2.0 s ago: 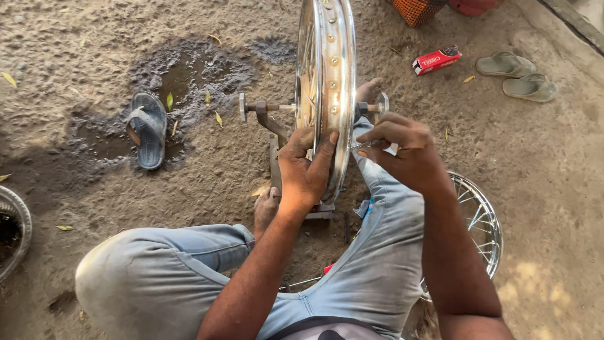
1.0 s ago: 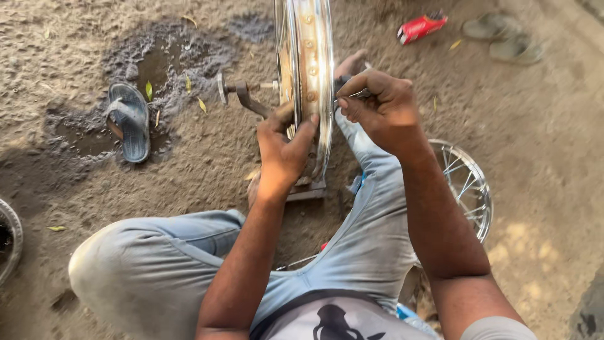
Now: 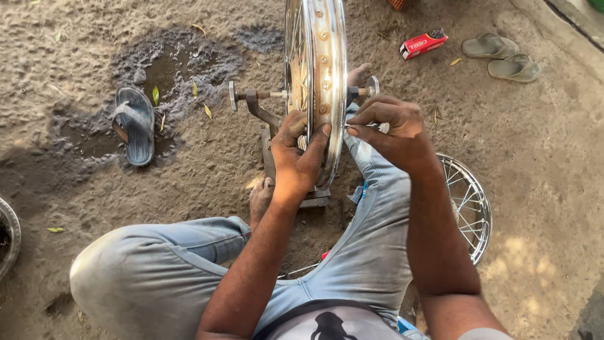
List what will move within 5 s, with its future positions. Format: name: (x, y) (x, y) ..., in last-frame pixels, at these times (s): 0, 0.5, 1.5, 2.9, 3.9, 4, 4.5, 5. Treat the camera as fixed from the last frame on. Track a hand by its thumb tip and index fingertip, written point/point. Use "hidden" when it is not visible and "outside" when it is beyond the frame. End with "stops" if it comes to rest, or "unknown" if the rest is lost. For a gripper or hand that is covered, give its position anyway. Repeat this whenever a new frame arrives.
small metal spoke wrench: (366, 127) (367, 122) (368, 114) (358, 116) hidden hidden hidden (354, 105)
right hand: (355, 131)/(358, 123) (336, 145)/(333, 135) (361, 128)/(369, 122) (348, 125)/(358, 122) (325, 149)/(326, 152) (337, 137)/(340, 146) (343, 135)/(347, 133) (348, 120)/(348, 109)

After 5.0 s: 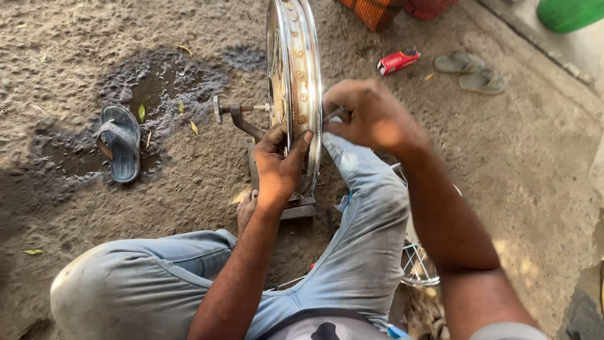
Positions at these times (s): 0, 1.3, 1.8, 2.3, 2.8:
chrome spoked motorcycle wheel: (295, 96) (297, 93) (300, 83) stops
small metal spoke wrench: (333, 114) (334, 111) (350, 119) hidden hidden
left hand: (309, 134)/(305, 127) (313, 137)/(309, 133) (324, 126)/(316, 119) (315, 128)/(311, 121) (308, 106)/(283, 69)
right hand: (327, 128)/(328, 118) (331, 129)/(339, 110) (333, 120)/(357, 117) (330, 134)/(338, 148) (335, 159)/(342, 170)

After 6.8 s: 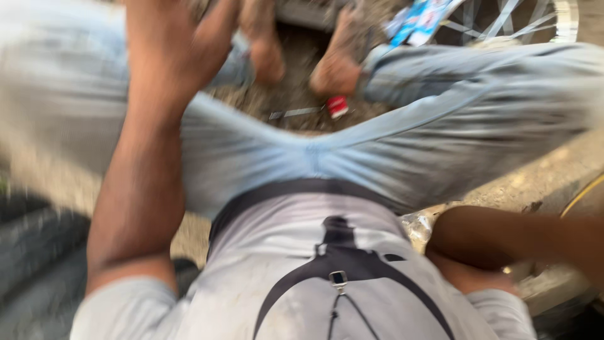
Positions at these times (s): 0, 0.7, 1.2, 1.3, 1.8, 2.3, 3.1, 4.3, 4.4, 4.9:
right hand: outside outside/(494, 2) outside outside outside outside outside outside outside outside

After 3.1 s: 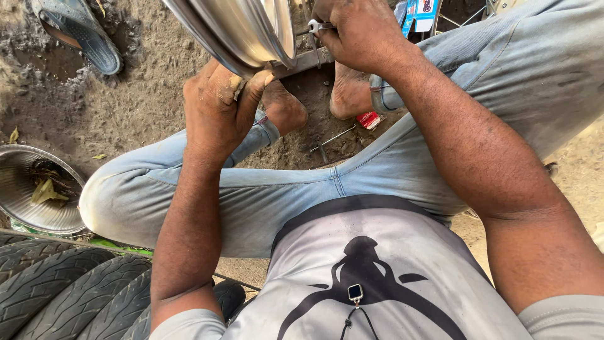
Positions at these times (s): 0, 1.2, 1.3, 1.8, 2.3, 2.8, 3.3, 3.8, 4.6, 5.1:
chrome spoked motorcycle wheel: (238, 28) (245, 27) (245, 28) (239, 23) (243, 26) outside outside outside outside outside
small metal spoke wrench: (321, 26) (316, 26) (317, 25) (317, 25) (316, 27) (301, 1) outside hidden hidden hidden
left hand: (271, 75)/(258, 66) (257, 71)/(227, 54) (260, 73)/(231, 55) (260, 70)/(248, 52) (264, 74)/(251, 61) (233, 64)/(225, 54) outside outside outside outside
right hand: (319, 34)/(323, 21) (319, 34)/(325, 27) (317, 34)/(328, 29) (317, 33)/(320, 20) (317, 34)/(329, 31) (307, 15)/(312, 1) outside outside outside outside

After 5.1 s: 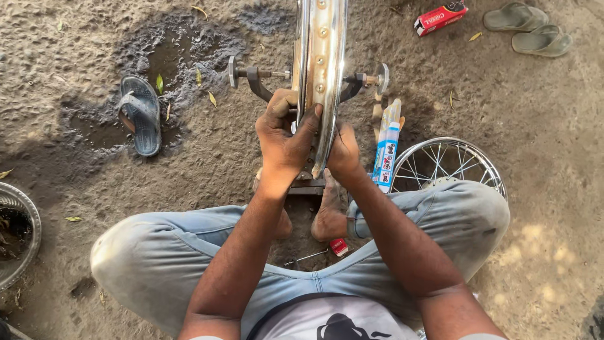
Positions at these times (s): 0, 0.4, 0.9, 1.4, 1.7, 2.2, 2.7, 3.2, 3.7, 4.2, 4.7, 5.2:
chrome spoked motorcycle wheel: (319, 66) (319, 64) (320, 63) (320, 65) (319, 68) (314, 87) (312, 79) (312, 74) (313, 75) (309, 77) (310, 65) (316, 61)
small metal spoke wrench: hidden (357, 78) (355, 92) (347, 105) (348, 95) (359, 100) (347, 103) hidden hidden hidden hidden (347, 88)
left hand: (317, 107)/(314, 101) (318, 109)/(313, 96) (319, 107)/(314, 98) (315, 109)/(315, 106) (317, 105)/(313, 104) (313, 107)/(310, 100) (311, 110)/(311, 105) (311, 106)/(313, 110) (313, 98)/(315, 110) (301, 92)/(305, 106) (309, 93)/(308, 96) (314, 91)/(312, 94)
right hand: (326, 119)/(313, 128) (348, 84)/(351, 75) (347, 99)/(356, 96) (333, 108)/(356, 114) (334, 98)/(345, 95) (359, 90)/(359, 89) (335, 104)/(339, 102) (344, 91)/(342, 110) (312, 153)/(341, 149) (310, 146)/(320, 154) (337, 54)/(328, 69) (335, 95)/(359, 89)

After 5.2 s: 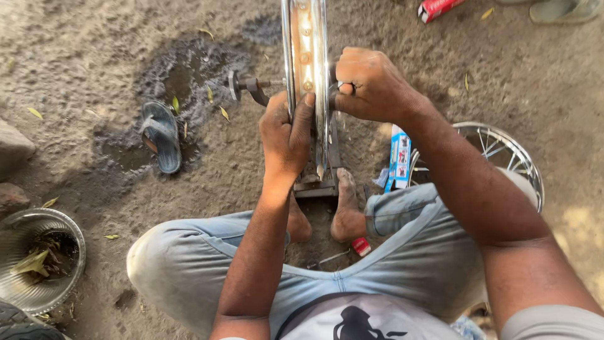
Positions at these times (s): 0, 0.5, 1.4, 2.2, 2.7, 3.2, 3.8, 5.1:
chrome spoked motorcycle wheel: (307, 66) (307, 98) (301, 113) (297, 153) (297, 153) (292, 154) (287, 156) (291, 148)
small metal spoke wrench: (343, 88) (336, 112) (391, 147) (362, 164) (347, 172) (341, 174) (337, 175) hidden
left hand: (308, 95)/(308, 98) (304, 97)/(310, 99) (277, 101)/(273, 86) (259, 156)/(261, 151) (279, 167)/(277, 161) (306, 190)/(300, 180) (307, 186)/(306, 181) (293, 172)/(283, 161)
right hand: (332, 96)/(356, 88) (335, 115)/(352, 118) (403, 151)/(402, 154) unknown

